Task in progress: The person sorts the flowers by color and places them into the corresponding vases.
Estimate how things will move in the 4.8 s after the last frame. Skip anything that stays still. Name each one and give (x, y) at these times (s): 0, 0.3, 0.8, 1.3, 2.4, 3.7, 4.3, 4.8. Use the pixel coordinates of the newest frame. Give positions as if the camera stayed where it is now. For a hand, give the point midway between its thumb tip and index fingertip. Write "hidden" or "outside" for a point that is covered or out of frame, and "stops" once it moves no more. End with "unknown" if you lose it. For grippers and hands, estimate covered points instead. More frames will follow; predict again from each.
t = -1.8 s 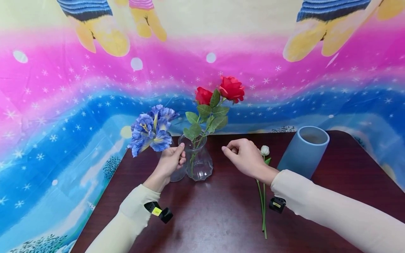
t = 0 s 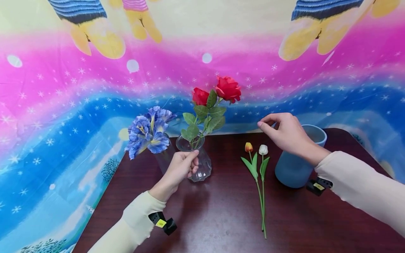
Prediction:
left hand: (199, 159) (201, 157) (209, 157) (219, 156) (232, 165) (251, 180) (259, 186) (261, 187)
right hand: (261, 125) (271, 119) (292, 113) (305, 119) (307, 124) stops

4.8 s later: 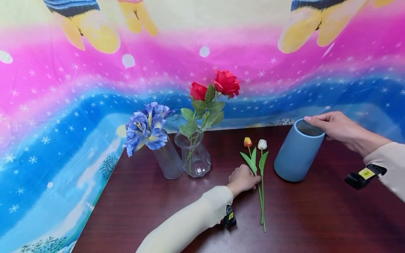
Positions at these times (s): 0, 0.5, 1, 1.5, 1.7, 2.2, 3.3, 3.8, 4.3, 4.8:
yellow-orange tulip: (256, 175) (256, 175) (255, 175) (252, 174) (251, 174) (250, 171) (257, 164) (261, 162) (264, 159) (260, 151)
left hand: (260, 182) (260, 183) (259, 185) (257, 183) (256, 183) (255, 179) (263, 171) (269, 171) (273, 167) (270, 159)

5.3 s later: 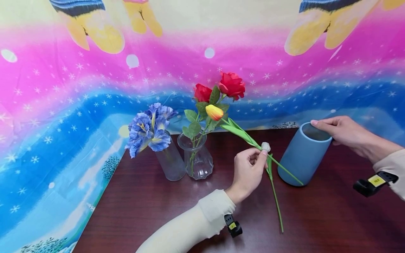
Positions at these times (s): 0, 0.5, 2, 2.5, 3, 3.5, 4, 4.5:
yellow-orange tulip: (260, 148) (258, 143) (257, 118) (262, 114) (269, 115) (284, 115) (292, 116) (301, 122)
left hand: (270, 157) (269, 149) (272, 124) (275, 119) (282, 119) (296, 121) (303, 123) (308, 134)

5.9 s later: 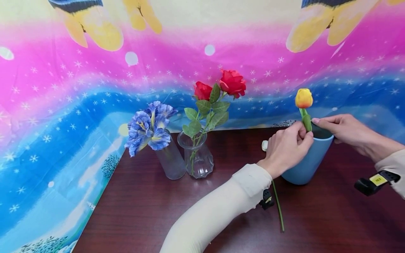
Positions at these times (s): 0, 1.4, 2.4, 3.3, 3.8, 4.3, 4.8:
left hand: (311, 137) (277, 147) (273, 163) (274, 178) (278, 183) (277, 185) (275, 185)

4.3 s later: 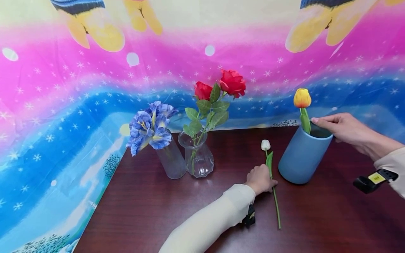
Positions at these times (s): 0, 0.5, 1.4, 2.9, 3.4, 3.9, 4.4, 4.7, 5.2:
white tulip: (271, 178) (270, 177) (268, 173) (266, 160) stops
left hand: (277, 185) (275, 184) (273, 180) (272, 167) stops

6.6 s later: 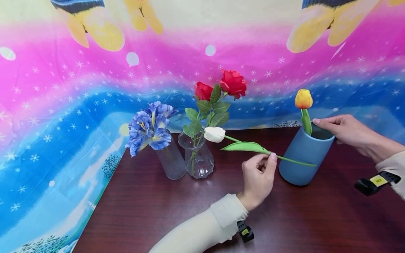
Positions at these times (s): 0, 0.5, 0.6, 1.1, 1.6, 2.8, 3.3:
white tulip: (268, 153) (270, 148) (270, 147) (270, 137) (270, 125) (303, 119) (309, 122)
left hand: (279, 157) (282, 154) (283, 153) (283, 143) (282, 131) (312, 129) (315, 130)

